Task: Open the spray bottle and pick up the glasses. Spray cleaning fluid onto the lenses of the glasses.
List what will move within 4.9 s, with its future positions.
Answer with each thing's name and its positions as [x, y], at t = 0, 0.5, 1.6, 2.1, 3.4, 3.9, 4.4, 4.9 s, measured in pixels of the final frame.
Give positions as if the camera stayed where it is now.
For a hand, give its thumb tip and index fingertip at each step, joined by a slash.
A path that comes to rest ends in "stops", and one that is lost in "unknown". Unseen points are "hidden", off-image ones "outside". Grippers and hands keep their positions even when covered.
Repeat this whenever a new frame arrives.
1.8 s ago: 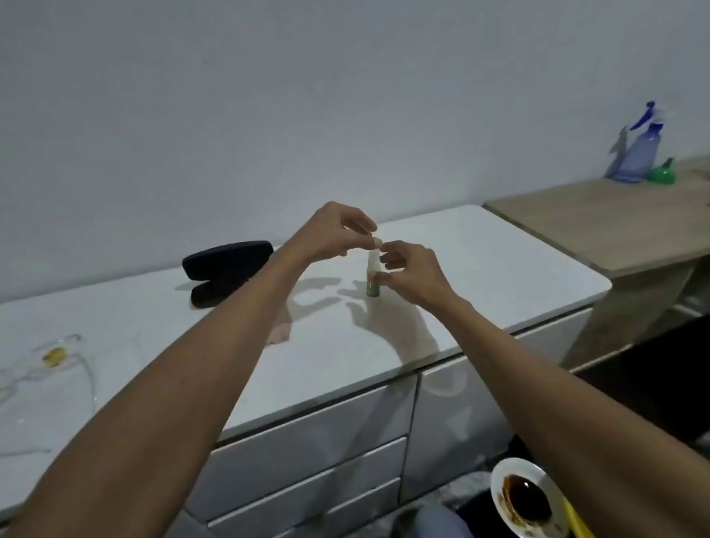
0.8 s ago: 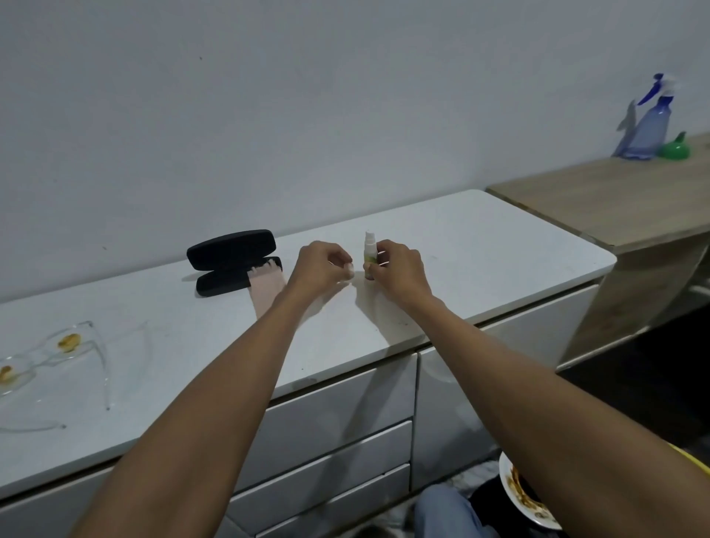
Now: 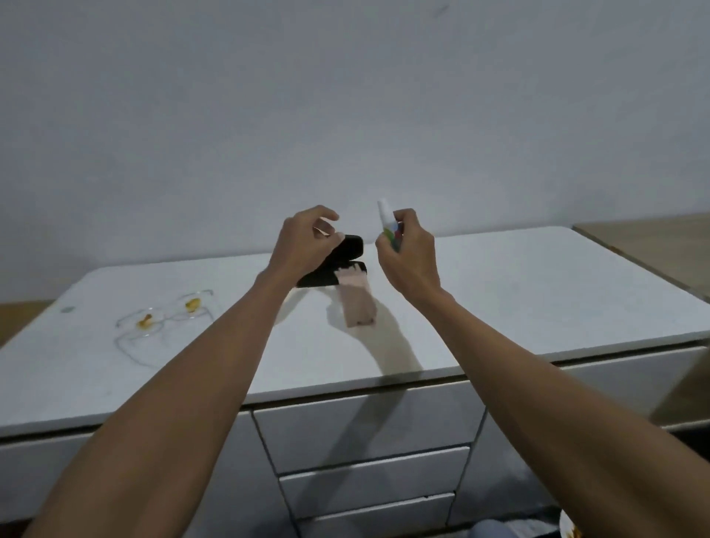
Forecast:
small spray bottle with green label: [389, 225] [232, 256] [261, 276] [202, 280] [172, 278] [229, 273] [216, 272] [210, 278]
clear-framed glasses: [169, 312] [169, 312] [174, 295] [166, 272] [166, 267] [158, 257] [163, 253] [169, 253]
left hand: [339, 237]/[337, 225] [131, 301]/[147, 284] [126, 307]/[125, 304] [111, 284]/[109, 280] [109, 281]/[103, 276] [96, 275]/[87, 271] [103, 268]/[95, 264] [108, 268]/[100, 264]
right hand: [388, 237]/[391, 226] [244, 273]/[225, 231] [259, 277]/[251, 254] [196, 273]/[184, 249] [174, 272]/[168, 250] [231, 258]/[223, 247] [218, 260]/[206, 244] [210, 257]/[202, 258]

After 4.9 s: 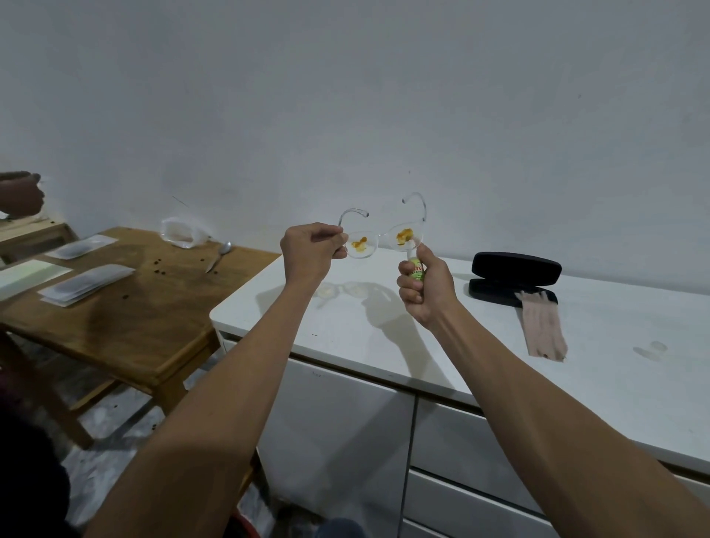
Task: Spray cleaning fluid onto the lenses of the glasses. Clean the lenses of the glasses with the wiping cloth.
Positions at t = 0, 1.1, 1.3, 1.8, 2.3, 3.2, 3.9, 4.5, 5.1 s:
small spray bottle with green label: [414, 267] [419, 273] [477, 262] [691, 304] [709, 344] [706, 350] stops
clear-framed glasses: [382, 237] [385, 237] [403, 239] [482, 252] [495, 260] [471, 261] [462, 256] [473, 247] [448, 256]
pink wiping cloth: [543, 326] [543, 326] [543, 326] [543, 326] [543, 326] [542, 322] [498, 288] [483, 253] [469, 266]
left hand: [343, 239]/[338, 235] [347, 240]/[343, 235] [365, 240]/[361, 235] [438, 251]/[436, 246] [451, 257]/[451, 252] [430, 258]/[428, 254] [420, 253]/[419, 250] [429, 245]/[429, 242] [406, 252]/[403, 248]
right hand: [415, 249]/[408, 248] [415, 263]/[414, 258] [472, 251]/[483, 244] [677, 294]/[697, 281] [689, 337]/outside [538, 345]/[528, 334] [520, 265]/[514, 264] [486, 240]/[493, 241] [478, 262]/[470, 256]

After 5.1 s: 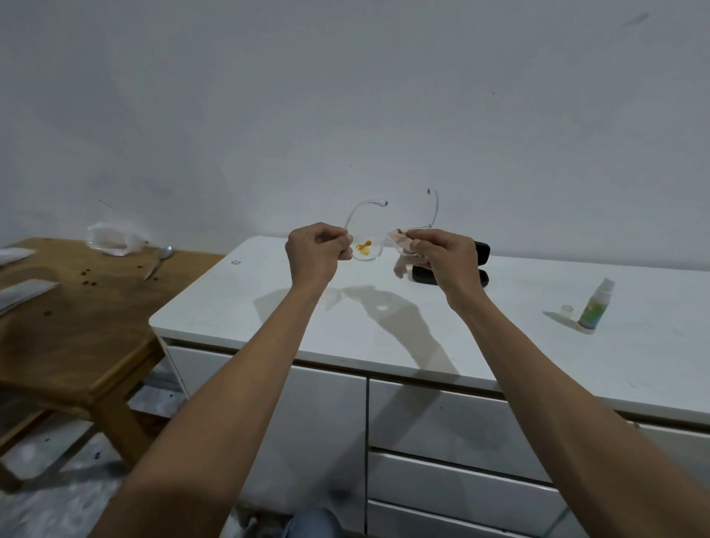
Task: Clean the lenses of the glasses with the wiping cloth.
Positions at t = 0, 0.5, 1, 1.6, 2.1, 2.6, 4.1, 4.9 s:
clear-framed glasses: [386, 242] [397, 231] [406, 230] [389, 243] [401, 218] [389, 230] [408, 218] [404, 226]
pink wiping cloth: [405, 250] [410, 234] [416, 234] [410, 253] [406, 221] [416, 245] [419, 219] [422, 230]
left hand: [347, 241]/[344, 238] [359, 230]/[357, 228] [367, 231]/[364, 229] [351, 242]/[348, 240] [361, 220]/[361, 220] [348, 231]/[345, 230] [369, 220]/[368, 223] [361, 229]/[358, 233]
right hand: [412, 245]/[405, 240] [420, 223]/[424, 224] [428, 225]/[432, 224] [420, 249]/[420, 244] [411, 214]/[417, 210] [425, 231]/[415, 229] [425, 214]/[426, 208] [432, 224]/[430, 216]

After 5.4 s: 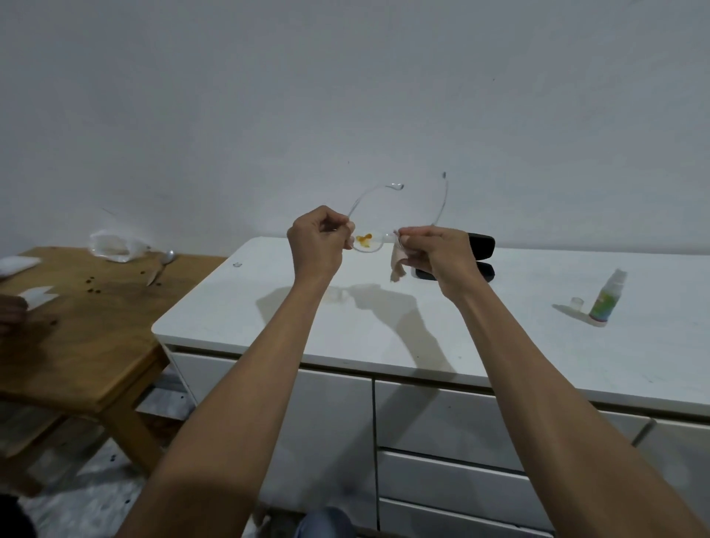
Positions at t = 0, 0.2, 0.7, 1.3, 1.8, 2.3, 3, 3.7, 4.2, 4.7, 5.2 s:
clear-framed glasses: [386, 235] [378, 245] [367, 225] [382, 213] [384, 224] [385, 220] [389, 212] [383, 225] [388, 223] [378, 225] [380, 229]
pink wiping cloth: [399, 254] [398, 268] [384, 258] [357, 239] [362, 255] [361, 248] [372, 236] [367, 251] [364, 245] [373, 241] [362, 250]
left hand: [346, 229]/[345, 229] [338, 242]/[336, 242] [327, 231]/[327, 236] [344, 232]/[344, 238] [344, 238]/[343, 244] [344, 234]/[342, 240] [355, 234]/[353, 242] [346, 238]/[342, 245] [345, 236]/[345, 242] [343, 242]/[342, 249] [338, 240]/[338, 246]
right hand: [406, 243]/[402, 238] [402, 255]/[399, 254] [389, 254]/[387, 250] [357, 233]/[354, 226] [372, 244]/[367, 239] [359, 246]/[356, 242] [373, 234]/[369, 226] [372, 245]/[369, 238] [360, 242]/[355, 235] [371, 238]/[368, 232] [351, 247]/[350, 240]

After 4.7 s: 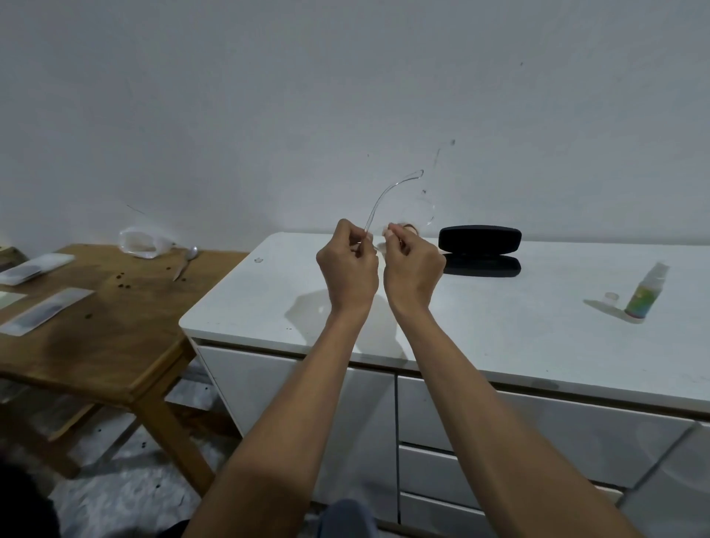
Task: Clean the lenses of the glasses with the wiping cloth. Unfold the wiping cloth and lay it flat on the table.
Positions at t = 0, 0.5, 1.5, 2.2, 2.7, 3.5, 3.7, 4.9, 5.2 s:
clear-framed glasses: [402, 219] [403, 223] [323, 256] [319, 272] stops
pink wiping cloth: [395, 235] [384, 245] [427, 256] [426, 229] [470, 219] [475, 230] [484, 230] [483, 248] [482, 244]
left hand: [365, 236]/[365, 243] [360, 234]/[360, 240] [290, 267]/[294, 265] [296, 269]/[301, 240] [447, 195]/[449, 193] [478, 167]/[470, 163] [487, 174]/[469, 166] [443, 217]/[456, 212] [449, 215]/[451, 199]
right hand: [393, 232]/[390, 226] [373, 242]/[371, 235] [427, 260]/[434, 236] [425, 215]/[419, 226] [479, 177]/[460, 204] [485, 184]/[497, 183] [490, 183]/[489, 190] [520, 210]/[522, 200] [531, 217]/[528, 209]

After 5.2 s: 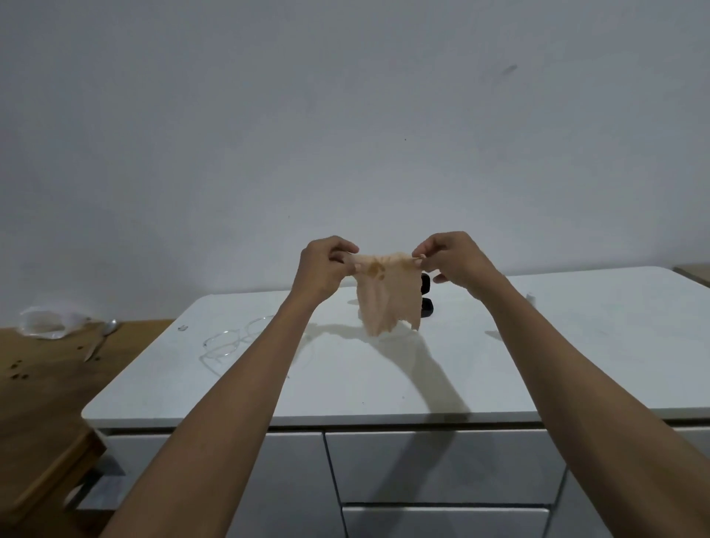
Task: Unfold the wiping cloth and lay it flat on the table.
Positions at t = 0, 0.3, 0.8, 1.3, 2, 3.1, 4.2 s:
pink wiping cloth: [388, 293] [397, 358] [395, 368] [394, 366] [391, 360] [394, 360] [401, 360]
left hand: [355, 271]/[355, 256] [357, 377]/[368, 379] [362, 322]/[365, 331] [372, 335]/[376, 334] [370, 336]/[371, 327] [388, 376]/[370, 342] [422, 385]/[412, 348]
right hand: [423, 266]/[418, 261] [441, 376]/[426, 379] [427, 326]/[430, 331] [428, 327]/[421, 330] [404, 341]/[409, 339] [428, 344]/[408, 345] [415, 350]/[413, 347]

